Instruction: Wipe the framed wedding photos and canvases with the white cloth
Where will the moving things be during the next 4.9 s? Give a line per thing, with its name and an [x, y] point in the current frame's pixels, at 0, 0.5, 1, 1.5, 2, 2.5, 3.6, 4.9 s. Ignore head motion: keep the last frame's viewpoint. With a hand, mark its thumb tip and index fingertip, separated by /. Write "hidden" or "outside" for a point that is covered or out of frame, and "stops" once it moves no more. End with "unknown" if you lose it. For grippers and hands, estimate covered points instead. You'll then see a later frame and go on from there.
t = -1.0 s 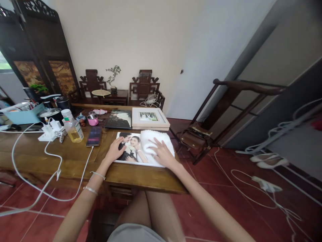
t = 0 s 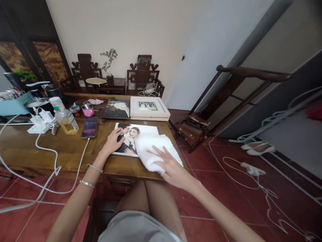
white folded cloth: [157, 153] [152, 130] [155, 152] [152, 134] [152, 141] [149, 147] [156, 147] [150, 131]
right hand: [163, 169]/[150, 167] [149, 133]/[143, 130] [160, 169]/[147, 166] [149, 142]/[142, 138] [152, 152]/[142, 147] [148, 163]/[138, 158] [156, 159]/[150, 157] [144, 137]/[140, 134]

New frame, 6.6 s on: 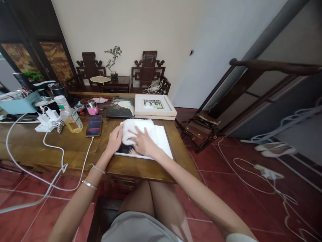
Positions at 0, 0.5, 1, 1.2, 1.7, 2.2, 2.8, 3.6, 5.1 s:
white folded cloth: [140, 132] [163, 144] [147, 130] [142, 125] [162, 139] [162, 134] [162, 128] [159, 129] [162, 158]
left hand: [122, 130]/[125, 126] [129, 137]/[131, 132] stops
right hand: [136, 145]/[128, 140] [163, 158]/[152, 153] unknown

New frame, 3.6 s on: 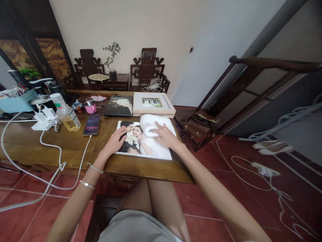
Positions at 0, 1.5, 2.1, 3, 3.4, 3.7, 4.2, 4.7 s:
white folded cloth: [157, 128] [160, 157] [157, 133] [151, 132] [149, 145] [146, 125] [158, 142] [134, 141]
left hand: [126, 136]/[129, 130] [126, 135]/[128, 130] [125, 135]/[128, 130] [126, 135]/[128, 130] [125, 136]/[128, 130] [124, 134]/[128, 130] [124, 135]/[128, 130] [116, 126]/[121, 123]
right hand: [160, 141]/[148, 136] [170, 178]/[152, 174] [157, 144]/[146, 139] [150, 145]/[139, 140] [153, 163]/[139, 159] [142, 135]/[134, 130] [161, 158]/[148, 152] [131, 157]/[122, 152]

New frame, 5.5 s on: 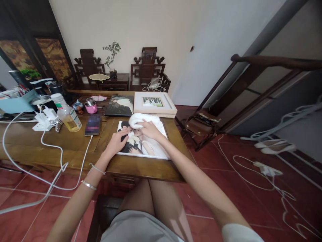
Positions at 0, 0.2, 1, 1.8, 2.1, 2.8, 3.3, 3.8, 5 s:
white folded cloth: [146, 124] [129, 121] [162, 159] [163, 142] [161, 153] [162, 146] [160, 133] [162, 138] [161, 144]
right hand: [144, 130]/[136, 128] [127, 127]/[119, 126] [173, 180]/[155, 178] [167, 157]/[153, 153] [170, 173]/[153, 169] [165, 164]/[152, 159] [162, 143]/[152, 140] [162, 154]/[149, 148] [171, 162]/[152, 157]

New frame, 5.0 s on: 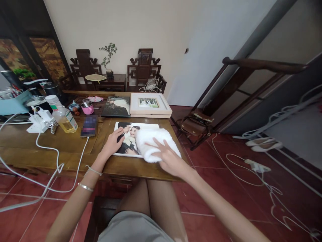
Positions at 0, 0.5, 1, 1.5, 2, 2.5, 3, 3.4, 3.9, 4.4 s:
white folded cloth: [157, 145] [155, 133] [156, 138] [159, 147] [156, 125] [162, 156] [151, 128] [149, 153] [142, 129] [152, 133]
right hand: [167, 162]/[148, 158] [158, 145]/[145, 140] [161, 152]/[146, 148] [167, 165]/[148, 160] [159, 134]/[148, 130] [175, 175]/[156, 172] [151, 137]/[141, 133] [158, 172]/[141, 168] [139, 140]/[132, 136] [148, 143]/[142, 138]

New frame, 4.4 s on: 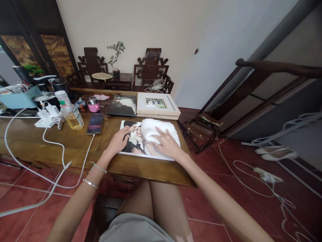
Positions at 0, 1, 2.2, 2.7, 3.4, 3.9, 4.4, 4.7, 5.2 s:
white folded cloth: [159, 133] [165, 134] [166, 156] [161, 127] [162, 135] [163, 151] [158, 125] [156, 143] [158, 131]
right hand: [154, 143]/[148, 139] [158, 141]/[152, 137] [172, 174]/[161, 174] [157, 132]/[152, 129] [160, 145]/[154, 143] [165, 167]/[155, 166] [153, 133]/[148, 129] [158, 160]/[146, 156] [159, 140]/[146, 136]

